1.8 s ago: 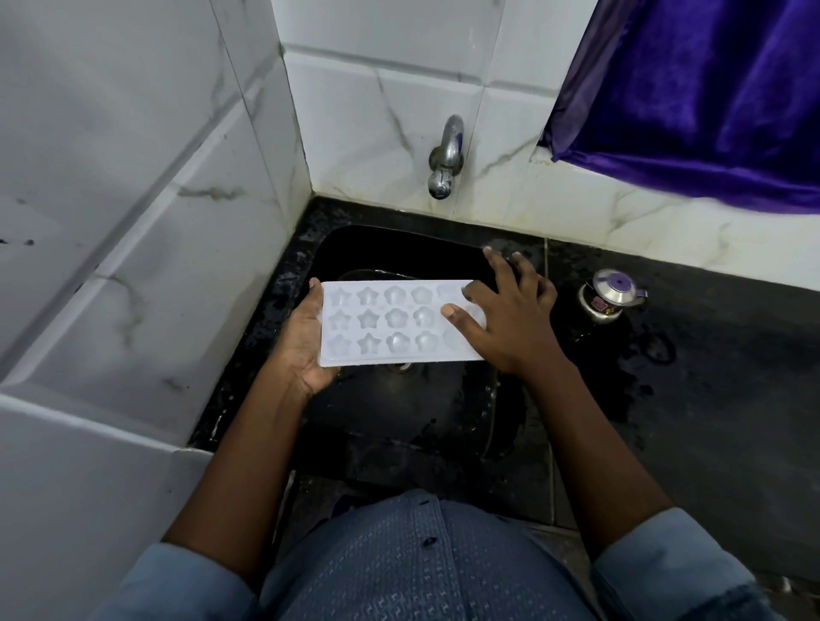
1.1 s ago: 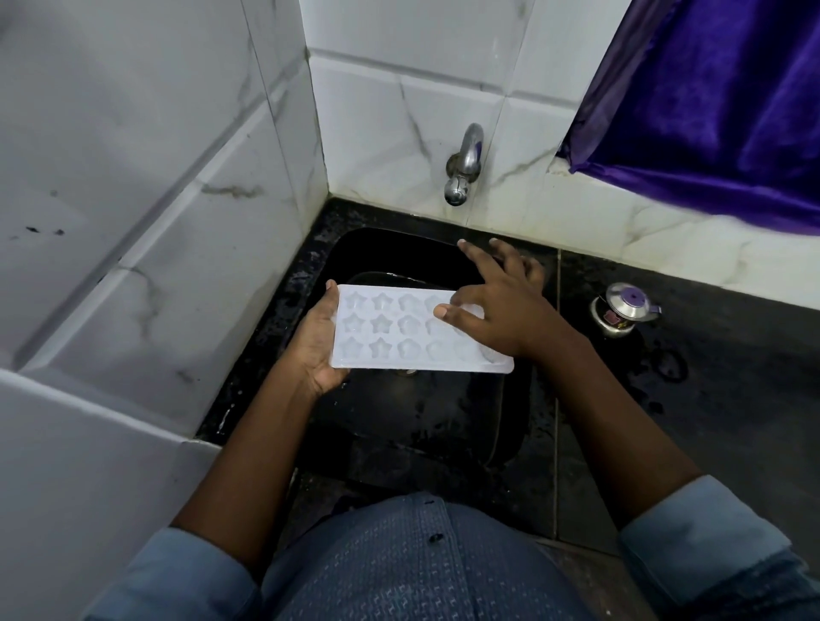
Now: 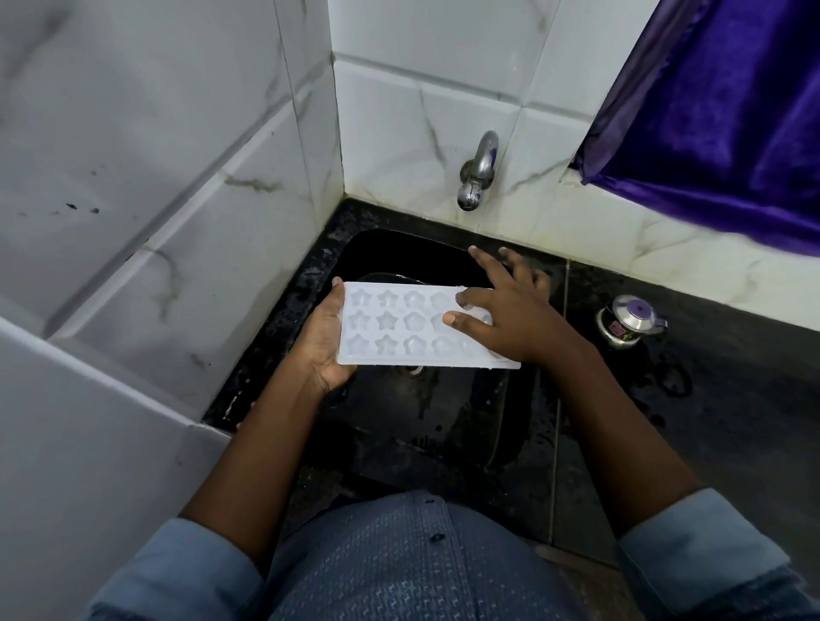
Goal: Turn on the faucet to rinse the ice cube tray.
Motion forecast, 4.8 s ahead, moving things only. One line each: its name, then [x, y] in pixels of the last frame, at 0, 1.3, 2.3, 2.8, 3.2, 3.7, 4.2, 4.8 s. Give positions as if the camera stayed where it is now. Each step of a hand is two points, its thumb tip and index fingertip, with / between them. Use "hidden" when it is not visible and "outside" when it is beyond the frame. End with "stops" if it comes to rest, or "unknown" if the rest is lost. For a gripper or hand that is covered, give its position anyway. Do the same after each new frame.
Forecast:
white ice cube tray: [428, 325] [432, 326] [427, 335] [427, 335] [425, 334] [432, 343] [428, 337] [427, 334]
left hand: [339, 278]/[386, 294] [343, 278]/[389, 293] [333, 291]/[383, 307] [332, 290]/[382, 305] [330, 290]/[378, 306] [339, 295]/[389, 313] [333, 290]/[386, 308] [333, 287]/[386, 305]
right hand: [448, 315]/[459, 315] [455, 313]/[465, 315] [419, 320]/[434, 322] [422, 316]/[432, 323] [421, 315]/[431, 323] [402, 328]/[417, 326] [396, 321]/[406, 319] [389, 323]/[406, 325]

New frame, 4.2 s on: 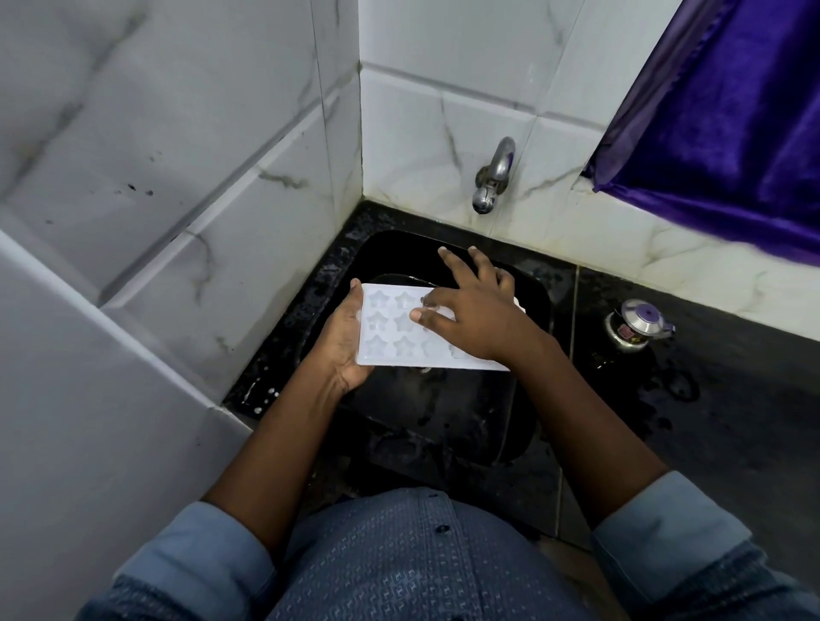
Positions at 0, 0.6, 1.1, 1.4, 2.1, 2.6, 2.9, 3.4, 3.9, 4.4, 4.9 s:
right hand: [415, 310]/[423, 310] [408, 311]/[422, 316] [414, 301]/[421, 302] [410, 307]/[422, 311] [408, 310]/[419, 311] [412, 314]/[419, 309] [412, 315]/[420, 307] [407, 307]/[426, 298] [387, 313]/[404, 311] [385, 312]/[399, 308] [384, 307]/[405, 312]

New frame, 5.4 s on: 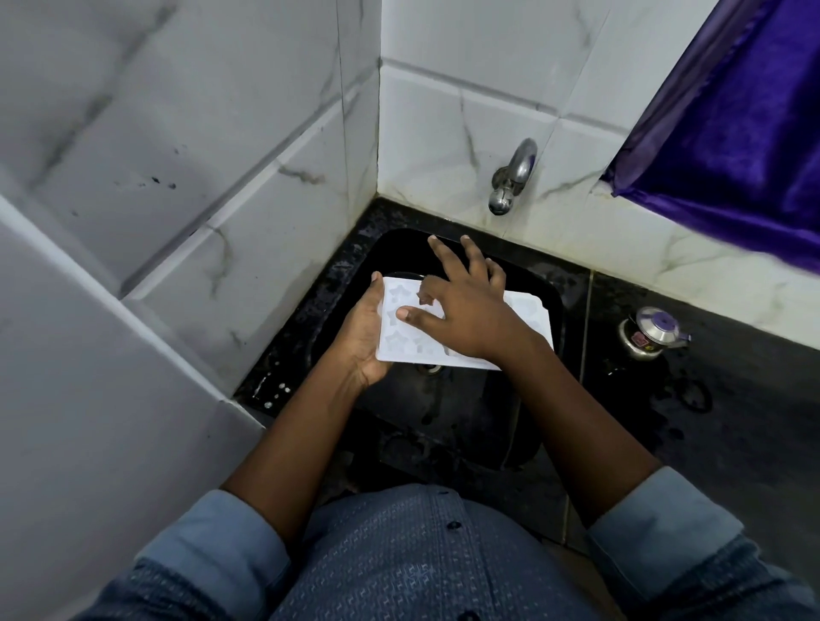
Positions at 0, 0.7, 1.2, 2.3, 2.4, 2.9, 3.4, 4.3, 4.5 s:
left hand: [377, 273]/[424, 293] [375, 276]/[420, 294] [371, 275]/[416, 295] [366, 271]/[414, 285] [366, 271]/[415, 288] [364, 275]/[412, 296] [371, 275]/[416, 291] [360, 275]/[411, 293] [359, 275]/[413, 295]
right hand: [400, 310]/[424, 309] [381, 318]/[391, 306] [373, 320]/[382, 300] [369, 335]/[377, 321] [366, 343]/[376, 320] [364, 364]/[374, 326] [356, 332]/[378, 328] [365, 333]/[381, 319] [386, 327]/[408, 322]

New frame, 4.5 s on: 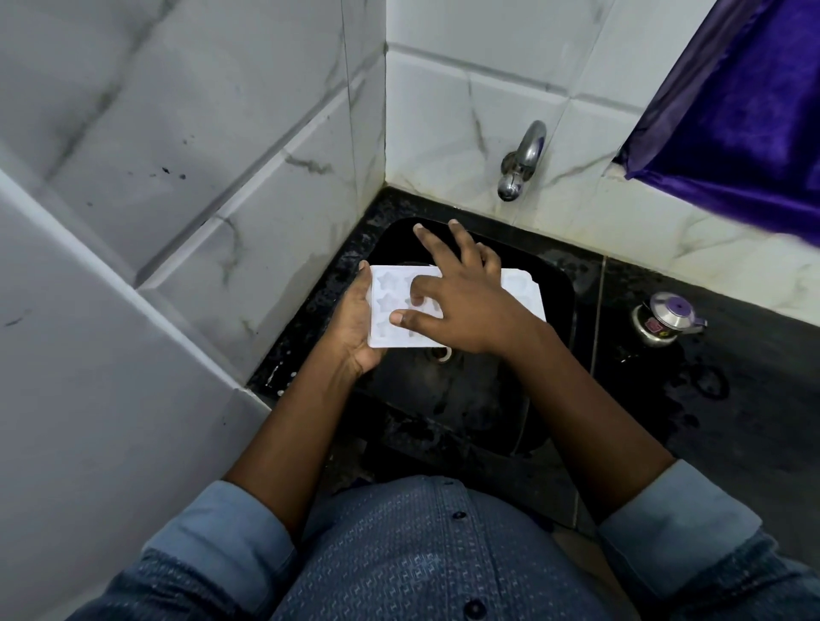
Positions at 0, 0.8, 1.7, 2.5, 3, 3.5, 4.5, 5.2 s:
white ice cube tray: [456, 307] [461, 314] [466, 312] [476, 307] [482, 304] [477, 306] [488, 303] [509, 311]
left hand: [366, 263]/[420, 282] [374, 266]/[425, 288] [380, 264]/[429, 285] [389, 258]/[440, 282] [396, 254]/[445, 276] [396, 255]/[446, 277] [410, 250]/[453, 275] [428, 255]/[472, 279]
right hand: [393, 314]/[416, 309] [393, 323]/[415, 322] [396, 319]/[419, 323] [409, 310]/[429, 315] [413, 306]/[434, 310] [437, 319]/[443, 287] [456, 315]/[469, 305] [478, 318]/[489, 314]

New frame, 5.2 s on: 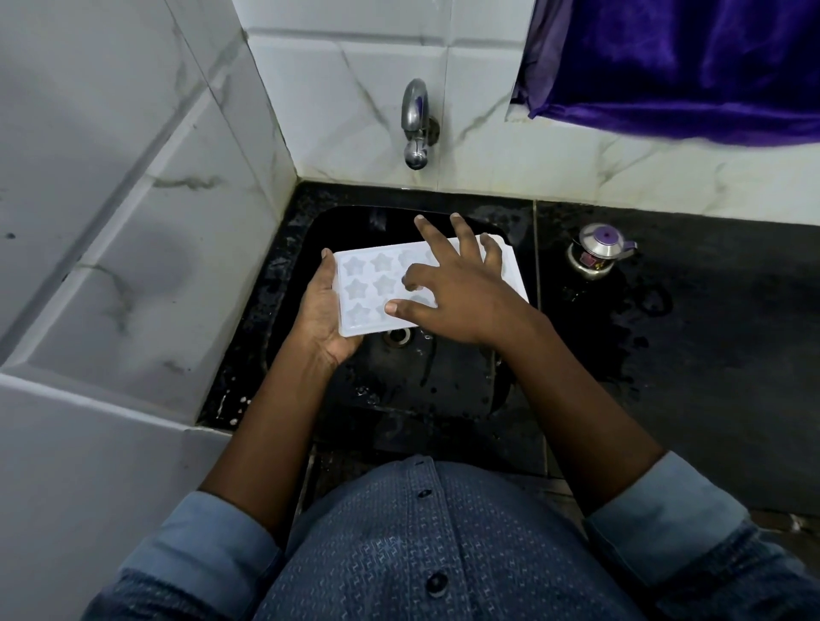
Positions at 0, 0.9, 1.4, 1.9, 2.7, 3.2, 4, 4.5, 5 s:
white ice cube tray: [429, 284] [439, 295] [435, 299] [432, 298] [432, 304] stops
left hand: [331, 249]/[386, 261] [340, 257]/[393, 271] [335, 261]/[391, 276] [332, 263]/[388, 276] [333, 266]/[387, 280] [333, 264]/[388, 279] [326, 265]/[380, 278] stops
right hand: [389, 302]/[405, 293] [394, 311]/[415, 307] [388, 309]/[412, 310] [388, 296]/[409, 313] [386, 298]/[410, 318] [386, 298]/[408, 316] [394, 312]/[418, 302] [409, 310]/[430, 314] [403, 307]/[432, 321]

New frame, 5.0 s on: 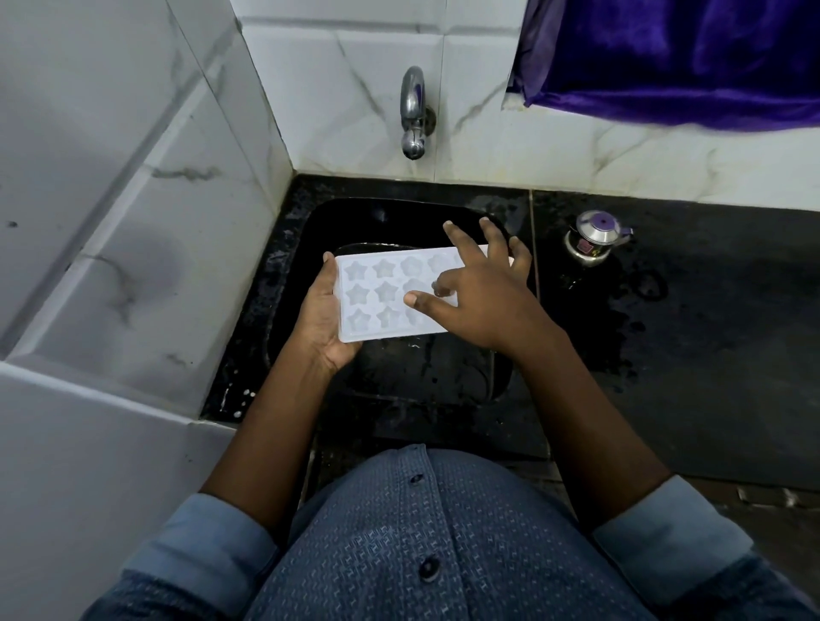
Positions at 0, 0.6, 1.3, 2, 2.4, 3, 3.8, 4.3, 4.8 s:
white ice cube tray: [429, 291] [426, 292] [427, 290] [430, 285] [429, 283] [413, 281] [411, 280] [409, 279] [404, 275]
left hand: [331, 253]/[384, 267] [329, 256]/[380, 269] [328, 255]/[382, 269] [335, 246]/[385, 259] [332, 246]/[384, 258] [317, 249]/[373, 257] [313, 248]/[372, 253] stops
right hand: [408, 293]/[435, 307] [415, 284]/[432, 302] [413, 283]/[433, 300] [419, 275]/[435, 293] [417, 273]/[434, 294] [435, 282]/[450, 287] [427, 275]/[443, 287] [427, 272]/[442, 282] [438, 267]/[465, 263]

